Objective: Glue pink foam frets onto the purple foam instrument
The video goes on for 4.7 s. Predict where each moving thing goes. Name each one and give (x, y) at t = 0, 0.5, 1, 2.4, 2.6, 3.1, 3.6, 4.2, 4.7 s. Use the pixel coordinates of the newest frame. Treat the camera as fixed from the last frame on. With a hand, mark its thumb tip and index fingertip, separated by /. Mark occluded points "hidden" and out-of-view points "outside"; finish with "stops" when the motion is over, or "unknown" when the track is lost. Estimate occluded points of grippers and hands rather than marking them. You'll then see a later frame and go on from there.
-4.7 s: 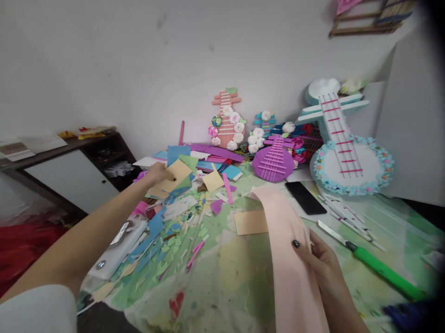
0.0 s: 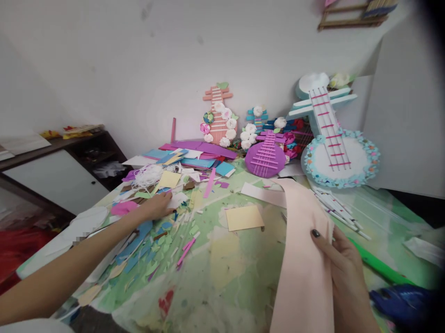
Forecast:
long folded pale pink paper: (306, 254) (291, 266) (292, 281) (307, 283) (367, 306) (368, 310) (350, 287) (333, 275) (331, 285)
pale yellow foam rectangle: (244, 218) (244, 218) (238, 219) (313, 221) (371, 217) (366, 219) (347, 217) (332, 220) (330, 222)
white foam offcut: (175, 200) (163, 186) (168, 167) (197, 222) (273, 275) (190, 217) (162, 207) (210, 179) (199, 217)
left hand: (174, 210)/(172, 201) (158, 193)/(160, 189) (162, 167)/(159, 174) (193, 219)/(189, 215) (271, 277)/(267, 270) (188, 219)/(182, 212) (163, 207)/(160, 202) (210, 184)/(207, 180) (193, 209)/(190, 203)
right hand: (311, 231)/(314, 217) (303, 245)/(309, 231) (243, 219)/(243, 207) (316, 229)/(316, 215) (367, 240)/(362, 223) (362, 240)/(360, 225) (348, 235)/(345, 213) (331, 229)/(331, 209) (330, 232)/(330, 210)

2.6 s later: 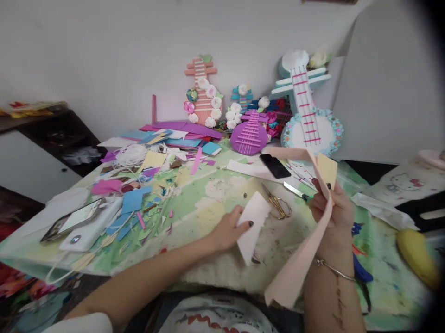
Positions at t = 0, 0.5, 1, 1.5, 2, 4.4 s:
long folded pale pink paper: (316, 231) (316, 233) (307, 222) (297, 217) (294, 223) hidden
pale yellow foam rectangle: (327, 172) (324, 174) (310, 172) (298, 175) (297, 176) hidden
white foam offcut: (252, 225) (179, 186) (150, 181) (197, 157) (188, 189) (177, 163)
white paper strip: (250, 170) (250, 170) (250, 170) (250, 170) (250, 170) (264, 170)
left hand: (251, 226)/(248, 223) (178, 189)/(170, 184) (151, 181)/(147, 177) (198, 161)/(194, 158) (182, 182)/(179, 179) (252, 174)/(254, 166)
right hand: (322, 188)/(320, 178) (318, 188)/(319, 179) (309, 186)/(310, 172) (298, 184)/(300, 172) (296, 185)/(299, 172) unknown

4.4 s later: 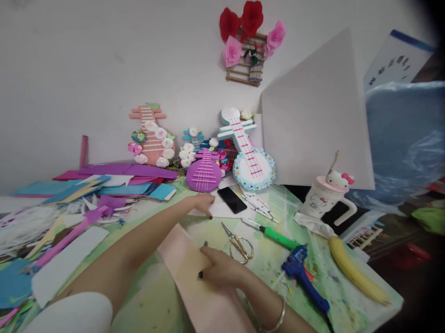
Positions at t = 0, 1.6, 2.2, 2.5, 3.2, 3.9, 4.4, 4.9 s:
long folded pale pink paper: hidden (157, 224) (168, 241) (171, 246) (190, 274) (193, 278) (192, 279) (193, 274)
white paper strip: (221, 209) (289, 141) (287, 164) stops
left hand: (211, 215)/(212, 204) (193, 218)/(202, 221) (194, 256)/(205, 243) (197, 273)/(207, 250) (199, 258)/(201, 257) (198, 275)/(205, 263) (199, 278)/(207, 263) (199, 277)/(207, 259)

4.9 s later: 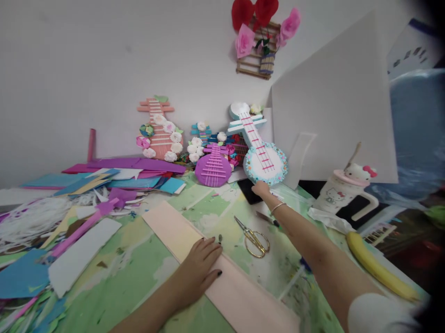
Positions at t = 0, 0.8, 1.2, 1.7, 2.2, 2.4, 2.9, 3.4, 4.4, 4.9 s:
long folded pale pink paper: (209, 268) (202, 278) (204, 279) (205, 275) (203, 278) (201, 279) (214, 282) (209, 276) stops
pale yellow foam rectangle: hidden hidden hidden hidden hidden hidden hidden (175, 258) (152, 249) (128, 248)
blue hot glue gun: (305, 265) (318, 261) (359, 269) (338, 242) (334, 238) (335, 239) (340, 242) stops
gold scissors: (252, 238) (252, 238) (252, 238) (252, 238) (252, 238) (252, 238) (249, 236) (268, 245) (299, 223) (299, 223)
left hand: (217, 270)/(224, 252) (214, 264)/(217, 261) (216, 264)/(217, 263) (216, 264)/(218, 262) (215, 265)/(217, 262) (215, 264)/(218, 260) (206, 261)/(210, 255) (174, 243)/(172, 229) (144, 245)/(141, 236) unknown
right hand: (251, 187)/(255, 184) (327, 280)/(334, 282) (380, 289)/(362, 268) (354, 255)/(342, 247) (354, 246)/(332, 238) (358, 247)/(333, 232) (253, 250)/(252, 249) (263, 237)/(265, 236) (216, 201)/(217, 194) (224, 195)/(226, 192)

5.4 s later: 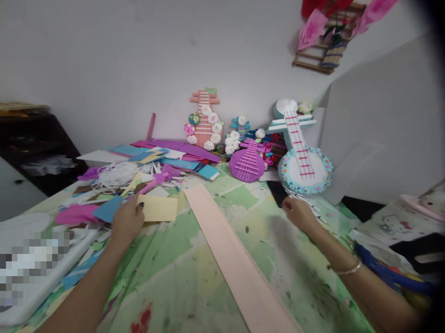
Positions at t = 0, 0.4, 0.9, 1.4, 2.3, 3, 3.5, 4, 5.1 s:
long folded pale pink paper: (229, 254) (231, 258) (249, 263) (234, 226) (229, 190) (233, 206) (231, 212) (229, 213) (229, 216)
pale yellow foam rectangle: (159, 208) (169, 212) (158, 214) stops
left hand: (143, 203)/(143, 195) (171, 207)/(176, 197) (205, 210)/(215, 206) (192, 216)/(195, 217) (194, 176)/(193, 176) (175, 216)/(176, 219) (165, 228)/(174, 231) (167, 226)/(169, 229) (182, 212)/(190, 207)
right hand: (275, 213)/(275, 218) (244, 242)/(244, 246) (254, 241)/(246, 241) (282, 236)/(276, 236) (270, 179)/(271, 176) (290, 231)/(286, 233) (304, 237)/(305, 223) (329, 243)/(326, 238) (282, 197)/(281, 199)

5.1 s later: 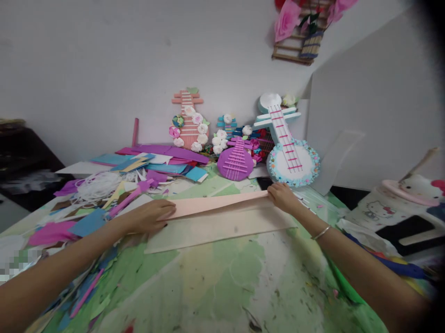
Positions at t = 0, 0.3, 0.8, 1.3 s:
left hand: (167, 218)/(176, 213) (173, 195)/(174, 199) (176, 187)/(178, 188) (173, 195)/(175, 193)
right hand: (270, 193)/(270, 195) (260, 175)/(263, 172) (234, 237)/(231, 234) (255, 239)/(253, 246)

